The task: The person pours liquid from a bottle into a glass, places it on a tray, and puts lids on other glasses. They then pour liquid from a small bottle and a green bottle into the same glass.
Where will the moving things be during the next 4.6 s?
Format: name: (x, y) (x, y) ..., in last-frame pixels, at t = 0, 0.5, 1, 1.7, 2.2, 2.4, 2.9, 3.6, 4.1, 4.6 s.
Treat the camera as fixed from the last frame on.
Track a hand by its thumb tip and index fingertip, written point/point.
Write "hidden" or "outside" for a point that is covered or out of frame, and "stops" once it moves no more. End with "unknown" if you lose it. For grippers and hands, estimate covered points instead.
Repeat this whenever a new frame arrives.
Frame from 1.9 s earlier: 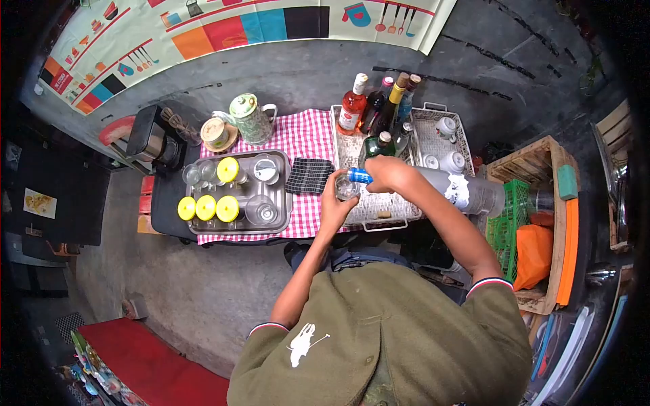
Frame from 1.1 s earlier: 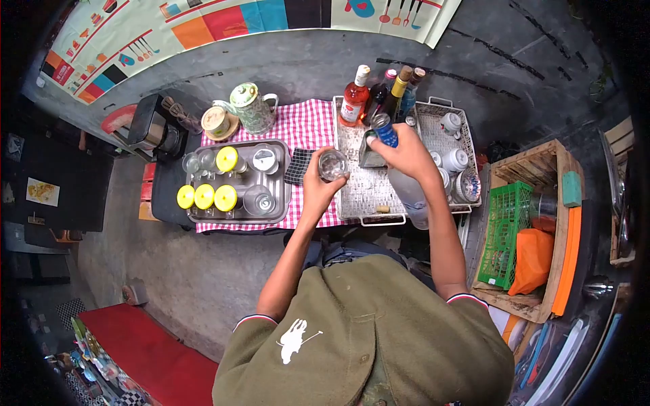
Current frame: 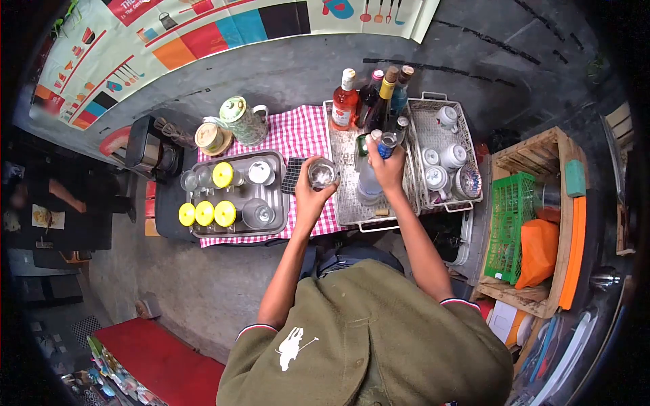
small clear glass: (322, 175) (321, 171) (311, 177) (285, 175) (255, 185) (249, 190) (250, 184) (272, 165) stops
left hand: (337, 183)/(321, 159) (337, 182)/(321, 157) (328, 187)/(312, 164) (300, 188)/(290, 161) (264, 200)/(258, 170) (257, 204)/(251, 175) (258, 201)/(252, 168) (265, 188)/(251, 154) stops
right hand: (366, 140)/(370, 150) (363, 154)/(370, 158) (363, 168)/(373, 162) (368, 185)/(393, 172) (267, 209)/(273, 177) (253, 207)/(258, 177) (245, 195)/(255, 170) (263, 179)/(277, 153) stops

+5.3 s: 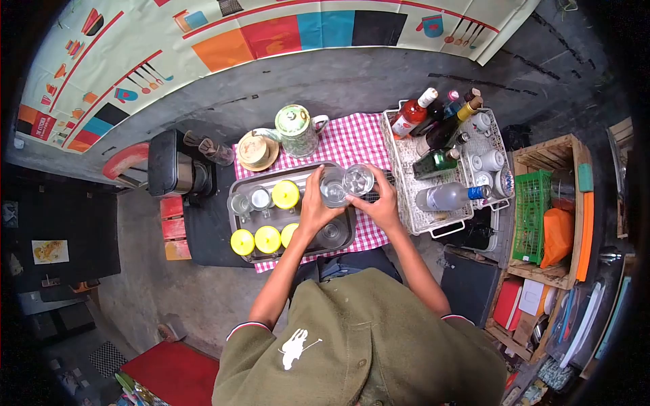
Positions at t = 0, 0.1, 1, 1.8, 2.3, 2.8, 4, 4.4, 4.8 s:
small clear glass: (357, 181) (355, 181) (335, 194) (327, 203) (326, 208) stops
wide clear drinking glass: (334, 187) (331, 187) (312, 195) (309, 205) (310, 209) stops
left hand: (342, 206)/(321, 166) (341, 207)/(316, 165) (329, 215)/(297, 174) (327, 226)/(300, 182) (328, 230)/(299, 187) stops
right hand: (348, 197)/(364, 165) (345, 198)/(362, 166) (324, 211)/(342, 177) (319, 220)/(336, 186) (319, 226)/(337, 194) (319, 229)/(335, 197) (319, 227)/(330, 197) stops

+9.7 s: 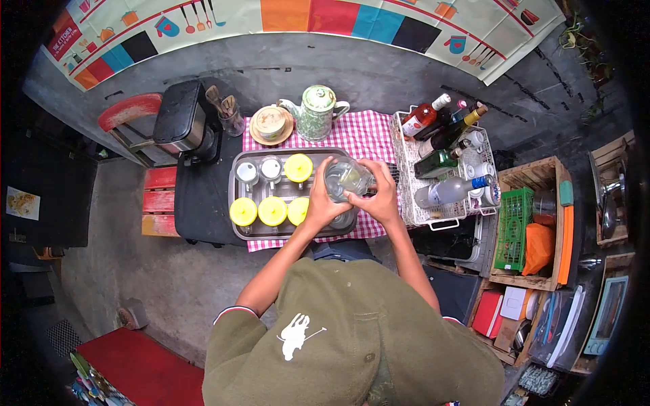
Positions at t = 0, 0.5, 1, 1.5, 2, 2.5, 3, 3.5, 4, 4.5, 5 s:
small clear glass: (356, 178) (358, 184) (363, 189) (367, 192) (367, 187) (366, 181) (368, 179) (368, 177) stops
wide clear drinking glass: (339, 179) (341, 184) (345, 189) (348, 191) (348, 188) (347, 183) stops
left hand: (354, 200)/(329, 157) (356, 205)/(330, 161) (359, 209)/(335, 166) (362, 211)/(338, 168) (362, 209)/(338, 166) (360, 204)/(338, 161) stops
right hand: (348, 194)/(359, 161) (349, 198)/(360, 167) (353, 204)/(366, 172) (357, 206)/(368, 175) (357, 202)/(369, 173) (357, 195)/(369, 167) (358, 192)/(369, 166) (359, 189)/(372, 168) (357, 185)/(372, 170) (358, 180)/(371, 169) (360, 179)/(372, 171)

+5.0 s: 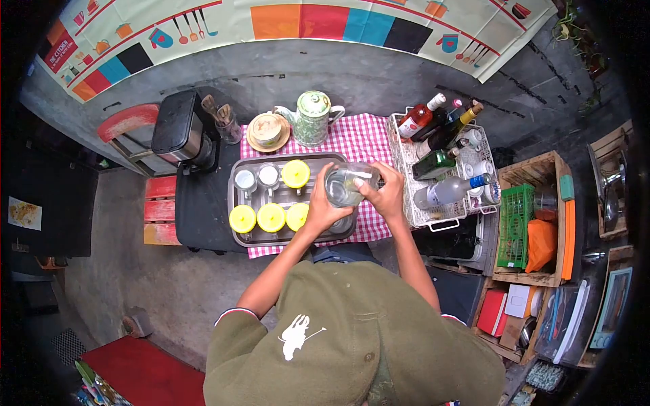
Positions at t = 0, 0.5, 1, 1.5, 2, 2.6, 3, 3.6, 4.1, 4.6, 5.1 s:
small clear glass: (363, 177) (374, 177) (385, 175) (385, 180) (388, 177) (389, 166) (390, 167) (391, 169) (389, 168) (386, 162) (383, 162)
wide clear drinking glass: (341, 185) (342, 187) (341, 185) (345, 181) (345, 177) (341, 170) (340, 169) (337, 171) (337, 169) stops
left hand: (354, 207)/(331, 163) (355, 206)/(327, 165) (353, 205)/(325, 163) (357, 201)/(332, 160) (356, 194)/(331, 159) (354, 184)/(325, 156) (351, 182)/(324, 157) (344, 187)/(321, 160) (343, 185)/(323, 157) (339, 187)/(321, 158) (346, 189)/(325, 157)
right hand: (354, 183)/(368, 174) (371, 183)/(369, 168) (372, 183)/(384, 161) (376, 190)/(380, 169) (377, 187)/(382, 164) (381, 176)/(380, 157) unknown

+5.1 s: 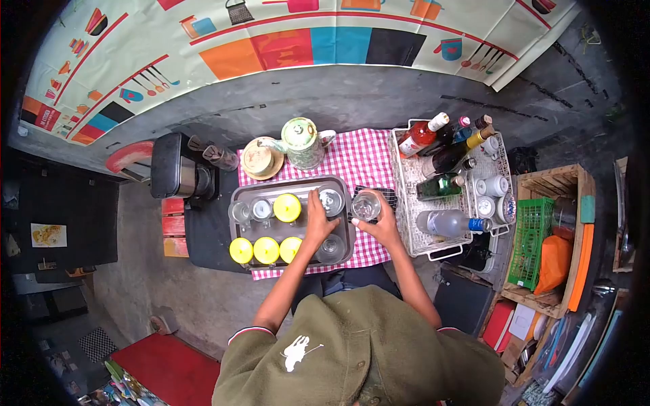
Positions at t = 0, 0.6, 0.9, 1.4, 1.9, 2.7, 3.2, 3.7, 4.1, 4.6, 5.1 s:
small clear glass: (367, 206) (316, 199) (292, 188) (269, 171) (260, 164) (257, 159) stops
yellow lid: (286, 207) (286, 207) (286, 207) (286, 207) (286, 207) (286, 207) (285, 207) (283, 209) (251, 215) (234, 208) (239, 212)
left hand: (339, 219)/(316, 189) (310, 229)/(295, 193) (285, 211)/(270, 184) (265, 188)/(250, 171) (259, 175)/(244, 159) (258, 173)/(236, 157) (281, 215)/(272, 196) (285, 224)/(273, 198) (262, 227)/(239, 204) (243, 219)/(222, 201) (247, 222)/(228, 203)
right hand: (353, 219)/(361, 193) (307, 219)/(311, 187) (282, 207)/(288, 179) (263, 186)/(265, 157) (257, 178)/(262, 153) (264, 183)/(266, 161) (284, 216)/(282, 204) (283, 211)/(279, 203) (248, 216)/(245, 208) (235, 210)/(230, 204) (243, 212)/(236, 208)

